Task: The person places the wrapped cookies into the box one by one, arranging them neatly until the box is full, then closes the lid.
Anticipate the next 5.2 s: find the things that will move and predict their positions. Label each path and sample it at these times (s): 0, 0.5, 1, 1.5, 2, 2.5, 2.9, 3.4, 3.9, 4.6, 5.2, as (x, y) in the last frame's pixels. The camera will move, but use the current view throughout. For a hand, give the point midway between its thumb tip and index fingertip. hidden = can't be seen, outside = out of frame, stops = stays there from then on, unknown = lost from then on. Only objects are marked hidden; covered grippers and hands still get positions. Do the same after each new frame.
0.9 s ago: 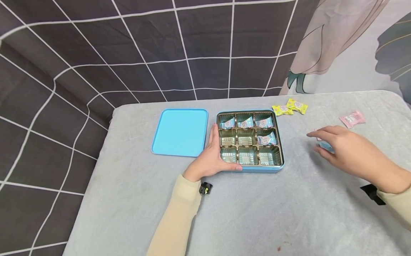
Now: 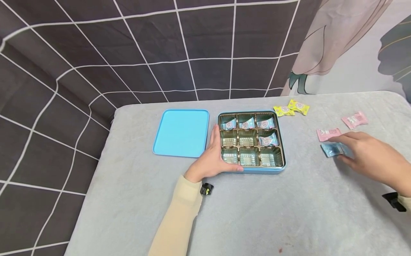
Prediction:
blue wrapped cookie: (333, 149) (333, 149) (333, 149) (333, 149) (330, 147) (326, 145) (324, 142) (320, 139) (316, 138) (311, 135) (304, 134)
right hand: (341, 151) (340, 150) (338, 151) (334, 151) (329, 150) (320, 143) (323, 143) (324, 142) (320, 140) (316, 135) (312, 134)

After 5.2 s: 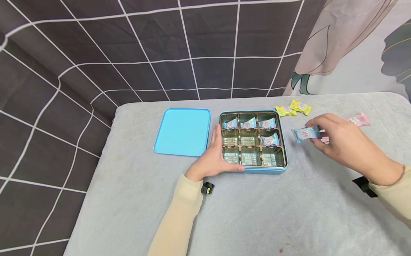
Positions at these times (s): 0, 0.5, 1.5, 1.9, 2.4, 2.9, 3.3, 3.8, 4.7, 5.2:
blue wrapped cookie: (306, 134) (299, 134) (277, 133) (271, 134) (263, 134) (258, 135) (254, 136) (251, 138) stops
right hand: (314, 135) (307, 136) (284, 134) (277, 135) (268, 135) (263, 136) (259, 135) (254, 137) (250, 138) (250, 140)

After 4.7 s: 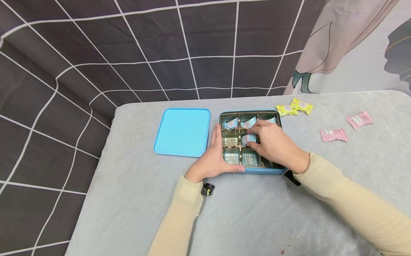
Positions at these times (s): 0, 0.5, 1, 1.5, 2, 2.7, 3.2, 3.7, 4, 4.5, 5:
right hand: (250, 138) (251, 141) (251, 142) (256, 140) (269, 136) (291, 133) (308, 134) (323, 135) (327, 134) (331, 135) (332, 137)

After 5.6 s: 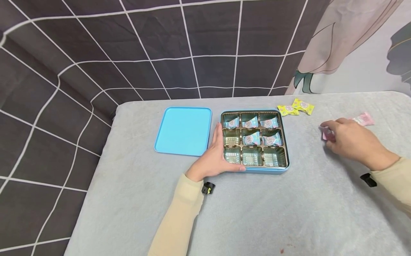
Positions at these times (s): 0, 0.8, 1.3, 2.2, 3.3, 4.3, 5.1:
pink wrapped cookie: (329, 134) (326, 131) (322, 131) (315, 131) (310, 127) (298, 127) (282, 129)
right hand: (330, 136) (328, 130) (324, 130) (319, 134) (316, 129) (306, 127) (290, 130)

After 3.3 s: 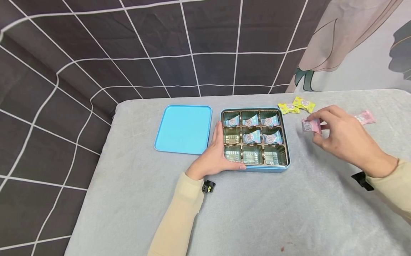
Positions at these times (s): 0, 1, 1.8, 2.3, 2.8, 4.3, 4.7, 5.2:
pink wrapped cookie: (311, 126) (299, 125) (282, 126) (271, 127) (261, 129) (237, 134) (234, 135) (232, 138)
right hand: (317, 128) (307, 125) (291, 129) (278, 129) (267, 131) (241, 134) (237, 135) (234, 136)

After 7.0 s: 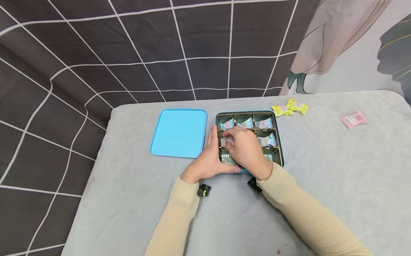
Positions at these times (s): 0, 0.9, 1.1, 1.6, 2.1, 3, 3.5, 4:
right hand: (228, 138) (232, 135) (235, 132) (253, 123) (280, 118) (318, 122) (338, 122) (353, 123)

